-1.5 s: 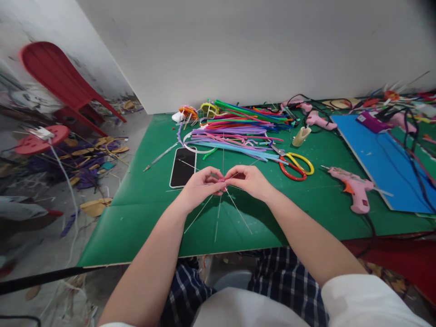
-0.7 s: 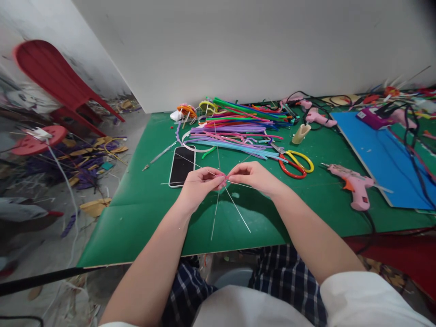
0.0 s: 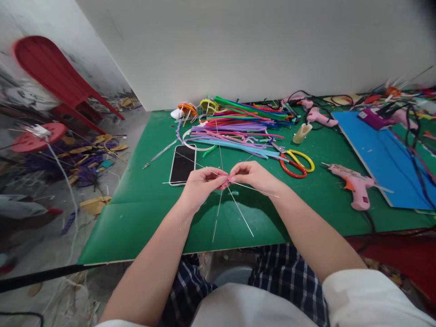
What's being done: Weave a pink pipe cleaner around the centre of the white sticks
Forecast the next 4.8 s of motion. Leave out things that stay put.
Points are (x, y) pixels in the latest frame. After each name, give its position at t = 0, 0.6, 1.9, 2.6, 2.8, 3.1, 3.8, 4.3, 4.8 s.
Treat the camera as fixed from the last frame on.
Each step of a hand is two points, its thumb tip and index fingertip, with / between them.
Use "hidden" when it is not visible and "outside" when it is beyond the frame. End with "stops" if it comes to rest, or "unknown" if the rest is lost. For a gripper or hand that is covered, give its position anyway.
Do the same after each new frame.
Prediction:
left hand: (229, 177)/(227, 176) (231, 179)/(229, 177) (231, 182)/(228, 180) (229, 172)/(226, 169) (228, 170)/(224, 169) (225, 170)/(221, 168) (227, 175)/(226, 175) (229, 183)/(228, 183) (228, 181)/(227, 180)
right hand: (230, 181)/(230, 178) (228, 178)/(232, 176) (232, 176)/(230, 177) (227, 171)/(228, 172) (227, 173)/(227, 172) (228, 175)/(224, 172) (230, 179)/(229, 177) (230, 189)/(234, 184) (231, 185)/(231, 185)

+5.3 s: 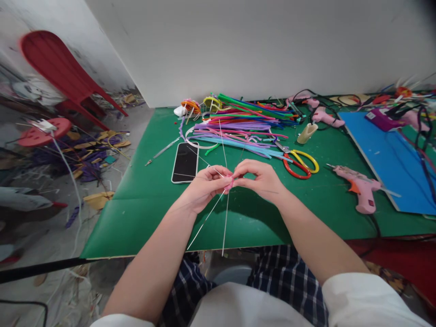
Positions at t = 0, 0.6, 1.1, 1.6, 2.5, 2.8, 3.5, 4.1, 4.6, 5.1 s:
white sticks with pink woven centre: (229, 183) (228, 175) (231, 176) (231, 175) (233, 184) (231, 184) (232, 185) (232, 183) (230, 169) (255, 149)
left hand: (232, 179)/(230, 176) (231, 174)/(227, 169) (235, 174)/(231, 171) (234, 173)/(232, 171) (235, 177)/(235, 181) (234, 179)/(234, 181) (236, 179)/(234, 181) (235, 177)/(234, 179) (233, 172)/(231, 162) (213, 179)/(216, 161)
right hand: (233, 184)/(233, 181) (234, 178)/(229, 174) (236, 178)/(231, 174) (238, 177)/(233, 176) (241, 179)/(235, 177) (240, 182)/(236, 179) (242, 182)/(236, 181) (240, 181)/(235, 178) (234, 173)/(233, 171) (261, 154)/(260, 153)

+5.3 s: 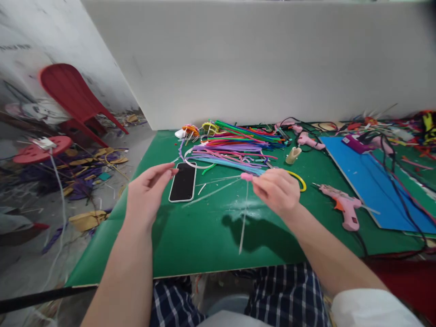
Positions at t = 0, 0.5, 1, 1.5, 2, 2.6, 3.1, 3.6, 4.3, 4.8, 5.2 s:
white sticks with pink woven centre: (247, 177) (233, 217) (234, 209) (230, 197) (224, 197) (188, 181) (167, 176) (169, 176) stops
light blue pipe cleaner: hidden hidden hidden hidden hidden (215, 161) (209, 157) (197, 164) (179, 169) (179, 171) (175, 172)
left hand: (173, 172)/(173, 163) (232, 234)/(238, 212) (207, 221)/(223, 204) (217, 217)/(231, 197) (225, 197)/(227, 191) (191, 176)/(191, 176) (168, 170)/(169, 169) (167, 170)/(170, 169) (172, 172)/(176, 171) (167, 172)/(169, 171) (166, 173)/(164, 170)
right hand: (253, 184)/(252, 185) (245, 234)/(245, 231) (244, 215)/(244, 217) (232, 195)/(239, 196) (228, 195)/(231, 194) (220, 168)/(220, 169) (221, 159)/(218, 160) (209, 160)/(203, 160) (185, 172)/(179, 165) (187, 174)/(177, 168) (182, 176)/(174, 173)

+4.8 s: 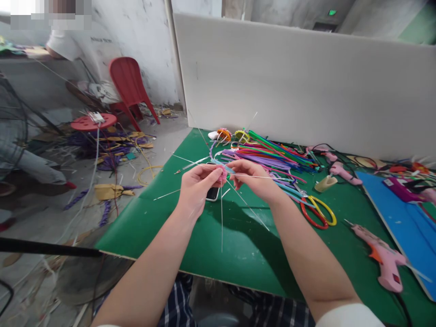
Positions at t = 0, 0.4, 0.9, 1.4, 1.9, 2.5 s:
light blue pipe cleaner: (230, 171) (229, 171) (229, 171) (229, 170) (231, 172) (253, 165)
left hand: (222, 169)/(222, 168) (222, 170)/(218, 166) (224, 172)/(222, 169) (226, 172)/(222, 169) (228, 174)/(225, 172) (231, 176)/(228, 171)
right hand: (233, 176)/(225, 167) (231, 177)/(223, 171) (231, 178)/(224, 168) (232, 175)/(228, 172) (233, 176)/(231, 174) (236, 176)/(232, 175)

